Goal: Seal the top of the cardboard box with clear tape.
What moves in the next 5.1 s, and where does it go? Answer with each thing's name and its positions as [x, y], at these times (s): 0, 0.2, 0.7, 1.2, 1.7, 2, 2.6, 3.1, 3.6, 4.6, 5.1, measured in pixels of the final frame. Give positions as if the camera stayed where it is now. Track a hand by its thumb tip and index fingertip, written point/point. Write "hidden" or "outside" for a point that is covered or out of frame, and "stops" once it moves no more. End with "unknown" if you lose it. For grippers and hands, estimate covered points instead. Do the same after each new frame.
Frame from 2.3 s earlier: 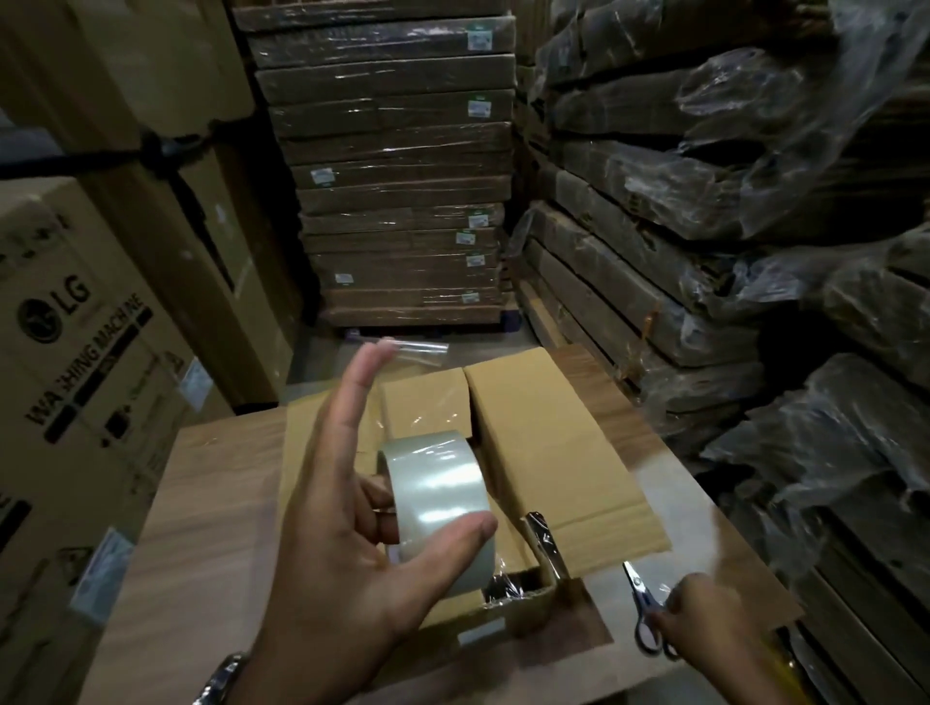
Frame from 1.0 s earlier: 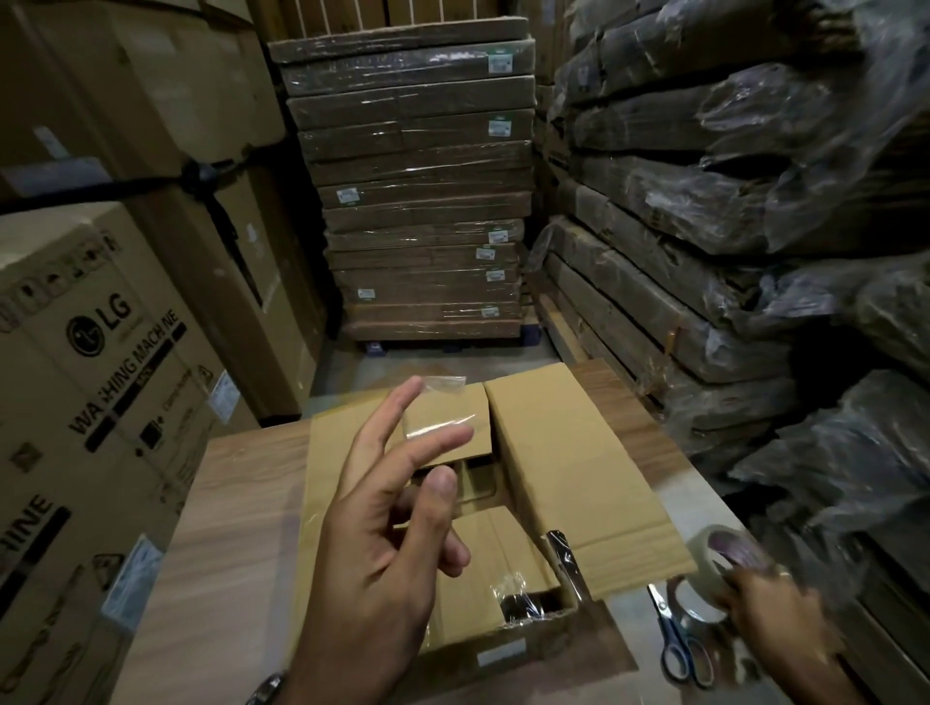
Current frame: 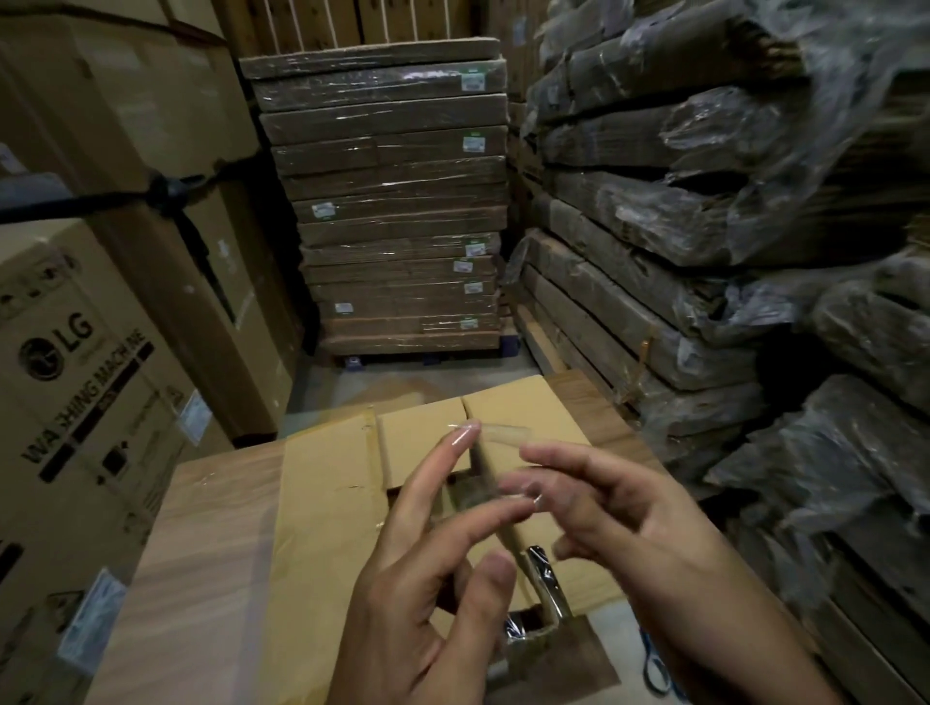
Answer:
strip of clear tape: [501, 454] [495, 470] [478, 513] [497, 567] [519, 602] [556, 653] [529, 642] [528, 617] stops
left hand: [529, 551]/[552, 501] [536, 566]/[560, 520] [469, 557]/[431, 504] [490, 614]/[437, 495] [521, 575]/[536, 586] [551, 636]/[549, 646] [532, 583]/[533, 593] [529, 569]/[526, 578] [533, 577]/[528, 588] [527, 571]/[525, 581] [526, 572]/[526, 584]
right hand: [542, 509]/[507, 466] [483, 508]/[476, 481] [472, 554]/[475, 555] [484, 582]/[484, 583] [514, 629]/[520, 650] [533, 686]/[546, 703] [529, 662]/[546, 629] [532, 637]/[540, 643] [532, 641]/[557, 633] stops

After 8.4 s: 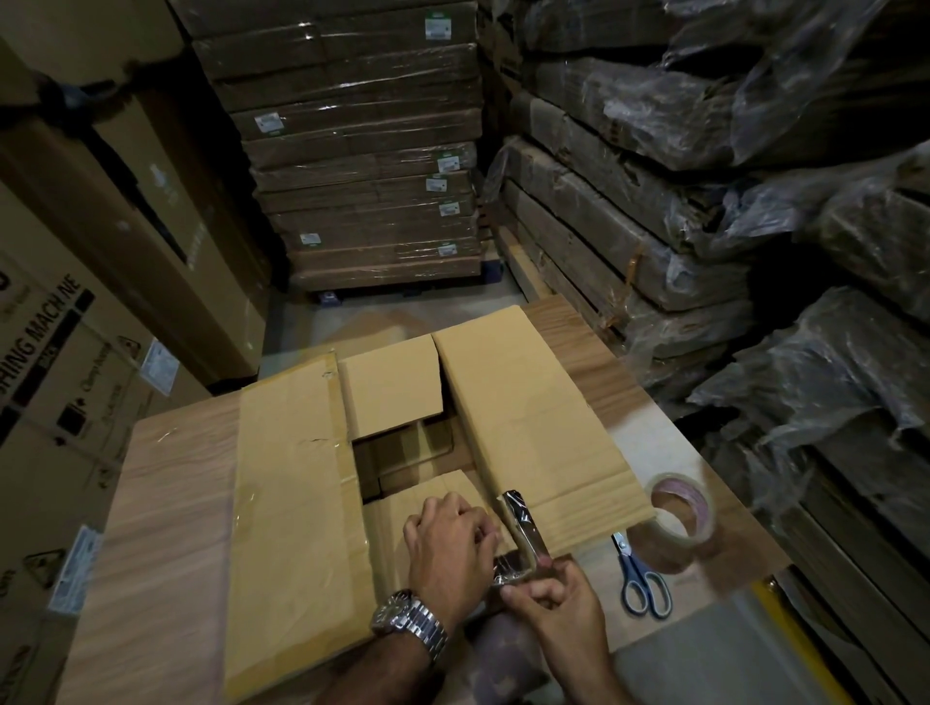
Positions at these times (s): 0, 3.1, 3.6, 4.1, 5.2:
strip of clear tape: [507, 564] [477, 565] stops
right hand: [501, 601]/[533, 568] [494, 633]/[497, 576] [494, 661]/[486, 585] [443, 640]/[462, 564] [505, 625]/[510, 576]

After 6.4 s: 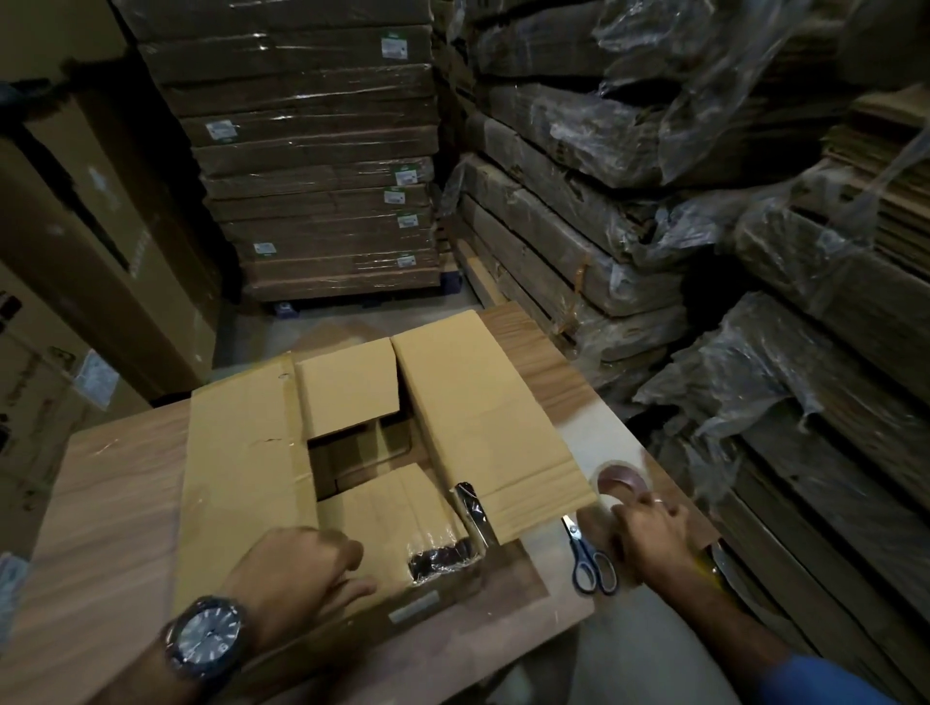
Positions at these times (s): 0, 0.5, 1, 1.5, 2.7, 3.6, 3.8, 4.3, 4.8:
roll of clear tape: [616, 494] [610, 428] [369, 532] [345, 554] [383, 618] [371, 594] [375, 599] [386, 613] [372, 641]
strip of clear tape: hidden hidden hidden hidden [346, 504] [345, 473] [348, 475] [370, 486] [342, 525]
left hand: [374, 592]/[368, 561] [374, 562]/[380, 551] [340, 500]/[349, 423] [311, 531]/[325, 493] [296, 478]/[298, 488] [375, 552]/[343, 436] [385, 555]/[349, 435] [369, 542]/[346, 443] [303, 517]/[296, 519]
right hand: [623, 529]/[613, 514] [617, 455]/[613, 430] [412, 605]/[387, 564] [378, 638]/[359, 573] [351, 559]/[423, 576] [361, 543]/[353, 542] [382, 548]/[356, 544] [387, 571]/[360, 570] [382, 582]/[356, 589]

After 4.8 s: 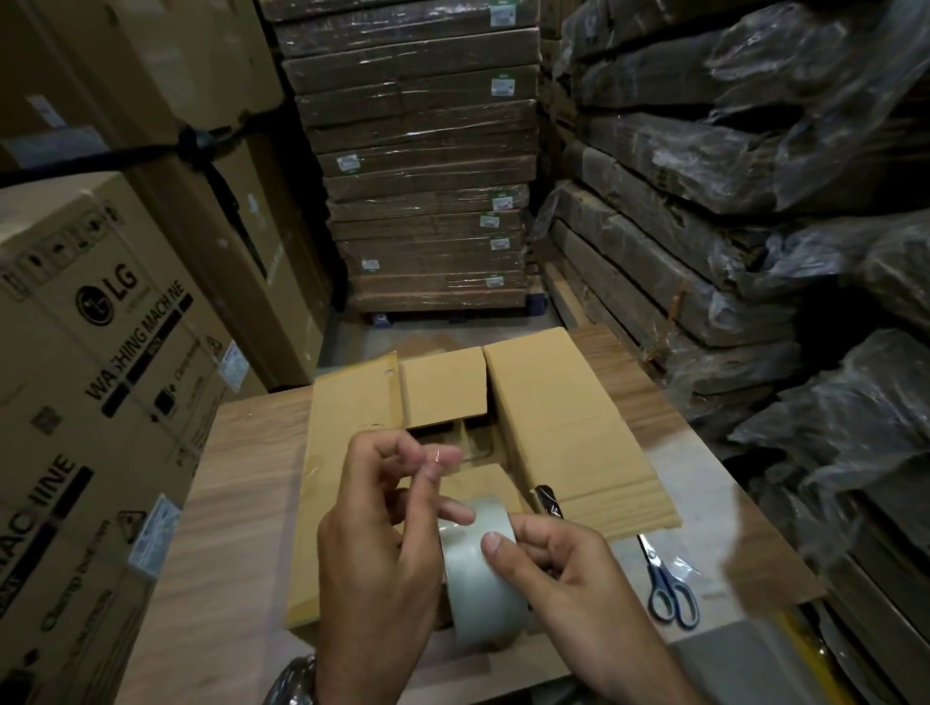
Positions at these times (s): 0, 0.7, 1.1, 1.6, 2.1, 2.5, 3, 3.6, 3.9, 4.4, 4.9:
roll of clear tape: [478, 570] [477, 590] [469, 584] [468, 549] [460, 504] [444, 466] [424, 445] [423, 429] [427, 434] [423, 442] [424, 446]
blue-handled scissors: [666, 587] [666, 587] [666, 587] [666, 587] [660, 574] [661, 579] [740, 494] [562, 366] [546, 355] [535, 364] [543, 361]
strip of clear tape: [458, 477] [465, 492] [468, 494] [456, 458] [429, 406] [420, 381] [402, 362] [419, 316] [421, 317] [418, 322] [416, 313]
left hand: [431, 462]/[432, 458] [429, 456]/[412, 450] [441, 464]/[450, 450] [433, 444]/[444, 433] [444, 440]/[417, 379] [436, 455]/[410, 359] [419, 442]/[400, 335] [422, 426]/[413, 294] [426, 423]/[421, 282] [430, 431]/[427, 269] [431, 433]/[422, 273]
right hand: [483, 534]/[461, 536] [484, 567]/[456, 545] [484, 587]/[465, 566] [627, 568]/[633, 588] [653, 580]/[674, 596] [652, 576]/[679, 594] [729, 534]/[737, 529] [623, 441]/[577, 403] [604, 416]/[545, 373] [600, 411]/[542, 388] [596, 391]/[561, 379]

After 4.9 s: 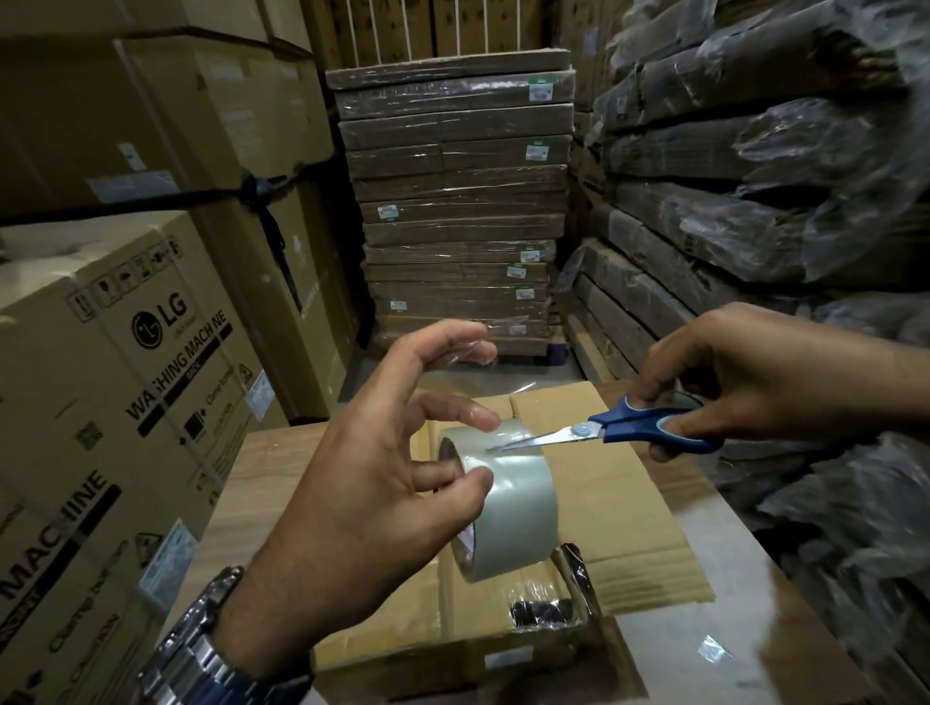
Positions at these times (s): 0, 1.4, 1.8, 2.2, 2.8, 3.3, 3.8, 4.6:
roll of clear tape: [500, 499] [527, 521] [530, 519] [524, 523] [776, 515] [730, 599] [724, 572] [724, 572]
blue-handled scissors: [610, 427] [689, 648] [663, 645] [671, 650] stops
strip of clear tape: [491, 374] [485, 382] [488, 382] [493, 395] [499, 435] [520, 457] [522, 455] [552, 506]
left hand: [494, 485]/[503, 339] [515, 494]/[484, 362] [516, 494]/[479, 360] [519, 494]/[485, 372] [514, 490]/[481, 401] [512, 489]/[502, 422] [507, 468]/[517, 420] [536, 494]/[546, 473]
right hand: [650, 456]/[612, 441] [692, 653]/[713, 664] [660, 624]/[671, 648] [631, 620]/[667, 654] [788, 547]/[781, 531] [735, 655]/[717, 620] [673, 529]/[668, 533] [569, 536]/[571, 539]

